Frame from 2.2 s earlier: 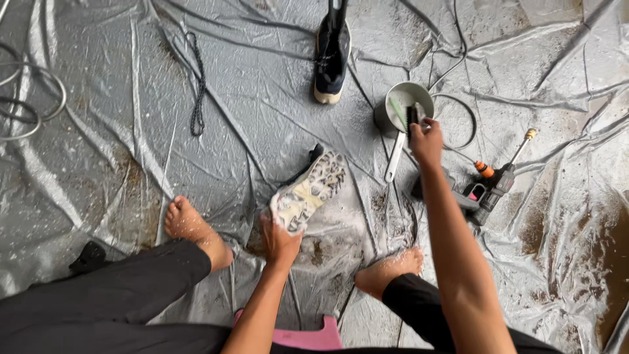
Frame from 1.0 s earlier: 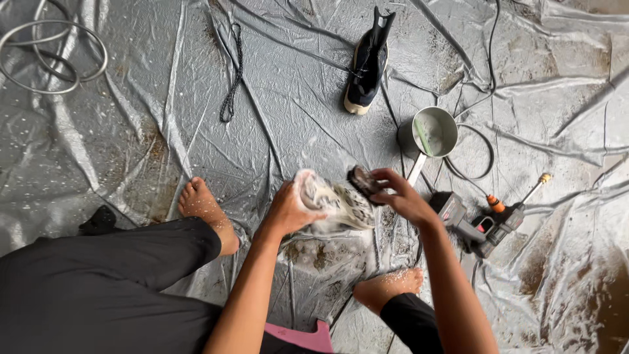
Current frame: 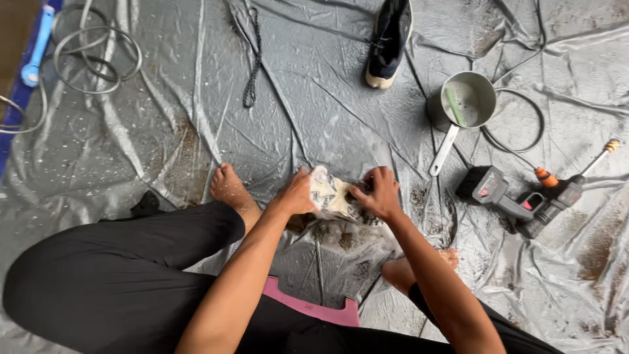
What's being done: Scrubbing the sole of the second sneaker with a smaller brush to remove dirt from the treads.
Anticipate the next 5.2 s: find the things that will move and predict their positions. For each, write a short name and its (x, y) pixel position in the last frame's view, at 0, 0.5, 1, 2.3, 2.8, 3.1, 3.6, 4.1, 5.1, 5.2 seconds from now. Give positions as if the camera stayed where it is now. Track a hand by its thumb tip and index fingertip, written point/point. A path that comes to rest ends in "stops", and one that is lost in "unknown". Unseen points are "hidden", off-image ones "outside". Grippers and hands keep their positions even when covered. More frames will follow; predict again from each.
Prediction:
soapy sneaker with cream treaded sole: (337, 197) (345, 203) (341, 189) (360, 189) (362, 188) (366, 187) (362, 190) stops
small black scrub brush: (366, 189) (335, 201) (352, 188) (354, 190) (357, 189) (347, 195) (382, 181) (372, 181) (384, 178) (376, 180)
left hand: (318, 214)/(318, 169) (310, 213)/(331, 180) (319, 204)/(332, 163) (339, 206)/(342, 163) (330, 197)/(343, 162) (327, 196)/(343, 159) (332, 198)/(343, 163) stops
right hand: (349, 190)/(367, 180) (318, 217)/(333, 199) (334, 193)/(349, 181) (336, 202)/(351, 187) (339, 199)/(354, 183) (329, 212)/(345, 196) (363, 181)/(383, 172) (354, 186)/(373, 175) (369, 179)/(388, 172) (362, 183)/(378, 175)

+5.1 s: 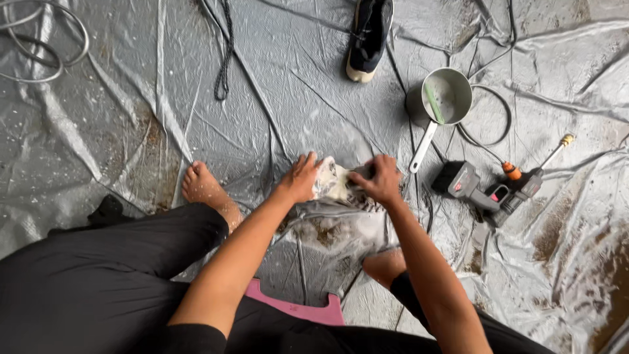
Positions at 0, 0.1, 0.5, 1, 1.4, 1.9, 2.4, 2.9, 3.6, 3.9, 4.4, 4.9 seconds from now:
small black scrub brush: (366, 174) (357, 176) (346, 181) (331, 196) (335, 194) (366, 179) (329, 201) (352, 187) (339, 195) (328, 200) (365, 178) (343, 187)
right hand: (351, 175)/(370, 167) (344, 180)/(360, 171) (330, 189)/(346, 177) (314, 213)/(329, 195) (323, 208)/(334, 192) (353, 183)/(370, 173) (313, 219)/(326, 196) (341, 190)/(356, 188) (326, 209)/(336, 192) (314, 220)/(327, 201) (352, 181)/(369, 171) (328, 198)/(343, 184)

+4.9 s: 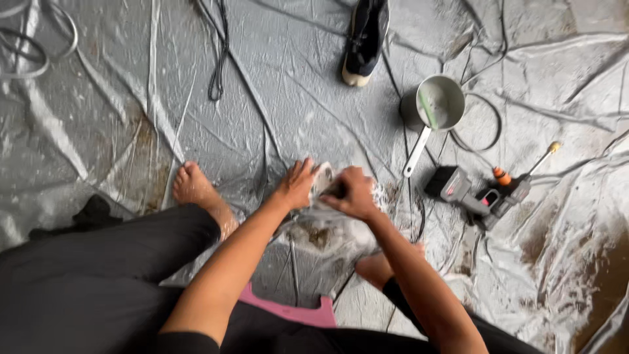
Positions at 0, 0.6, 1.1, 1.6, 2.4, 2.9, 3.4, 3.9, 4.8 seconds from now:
soapy sneaker with cream treaded sole: (341, 190) (348, 184) (346, 172) stops
small black scrub brush: (337, 188) (430, 136) (437, 117) (354, 170) (362, 169) (332, 188) (365, 167) (345, 190) (341, 187)
left hand: (307, 198)/(320, 166) (301, 200)/(310, 167) (311, 205)/(315, 160) (319, 202)/(312, 167) (327, 211)/(315, 174) (331, 207)/(316, 173) (327, 208)/(315, 171) stops
right hand: (321, 199)/(337, 185) (441, 103)/(429, 128) (435, 119)/(443, 119) (353, 181)/(357, 160) (359, 181)/(362, 163) (328, 205)/(329, 183) (359, 179)/(364, 160) (341, 198)/(335, 181) (340, 196)/(340, 179)

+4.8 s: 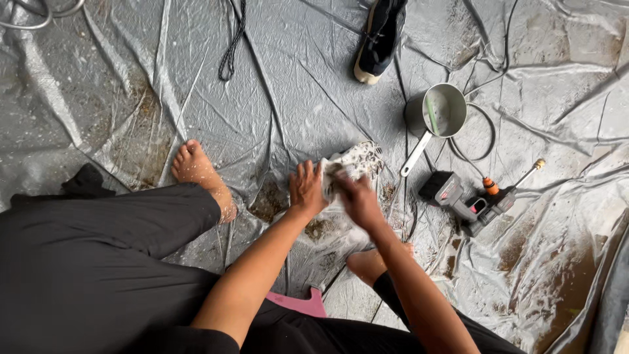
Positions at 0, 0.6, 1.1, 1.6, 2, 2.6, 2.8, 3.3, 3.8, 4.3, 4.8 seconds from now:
small black scrub brush: (343, 181) (387, 175) (345, 194) (376, 177) (363, 184) (349, 189) (379, 184) (335, 193) (370, 179) (344, 187) (361, 171)
right hand: (341, 189)/(343, 173) (380, 191)/(395, 172) (336, 207)/(347, 189) (368, 185)/(380, 168) (349, 192)/(359, 172) (342, 199)/(345, 180) (371, 192)/(381, 174) (328, 205)/(332, 184) (364, 188)/(371, 169) (342, 195)/(341, 175) (357, 185)/(357, 169)

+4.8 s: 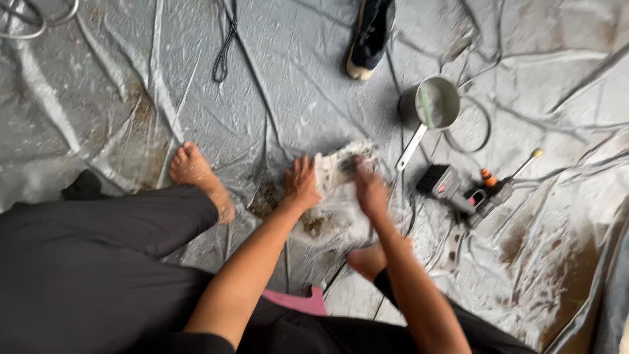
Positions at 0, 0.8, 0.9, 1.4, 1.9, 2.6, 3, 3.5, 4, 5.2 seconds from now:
soapy sneaker with cream treaded sole: (343, 164) (344, 165) (344, 164) (345, 165) (347, 166) (355, 158) (343, 158) (333, 166) (336, 175) (322, 173)
small black scrub brush: (357, 167) (355, 169) (369, 162) (348, 179) (348, 182) (396, 156) (383, 136) (444, 111) (430, 116) (329, 168)
left hand: (319, 196)/(315, 161) (320, 197)/(313, 160) (320, 196)/(313, 160) (321, 198)/(313, 161) (322, 197)/(316, 160) (341, 198)/(325, 159) (350, 129)/(323, 100) (317, 170)/(324, 136) (324, 180)/(327, 149) (318, 169)/(314, 155)
right hand: (353, 181)/(353, 165) (350, 177)/(349, 160) (360, 169)/(366, 151) (348, 188)/(343, 172) (343, 189)/(343, 173) (379, 150)/(390, 156) (357, 145)/(375, 127) (443, 110)/(446, 116) (437, 121)/(437, 124) (328, 168)/(333, 152)

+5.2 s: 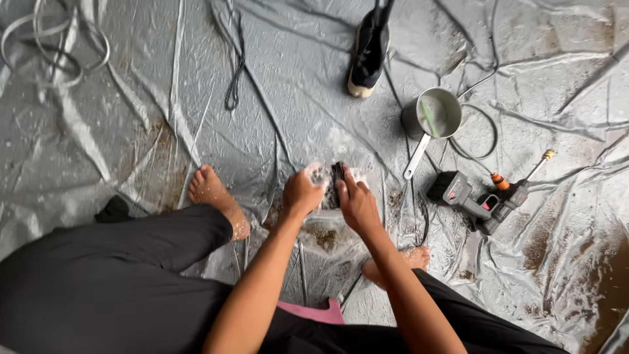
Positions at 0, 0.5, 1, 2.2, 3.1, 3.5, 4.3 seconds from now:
small black scrub brush: (338, 182) (350, 173) (351, 167) (348, 167) (338, 185) (345, 178) (352, 173)
left hand: (327, 184)/(323, 171) (338, 188)/(336, 172) (340, 186)/(334, 172) (332, 182)/(335, 166) (328, 164)/(325, 164) (335, 169)/(333, 167) (339, 174)/(340, 173)
right hand: (337, 182)/(341, 167) (348, 172)/(354, 162) (348, 164)/(352, 154) (348, 163)/(351, 158) (339, 191)/(342, 180) (346, 182)/(348, 172) (349, 175)/(353, 166)

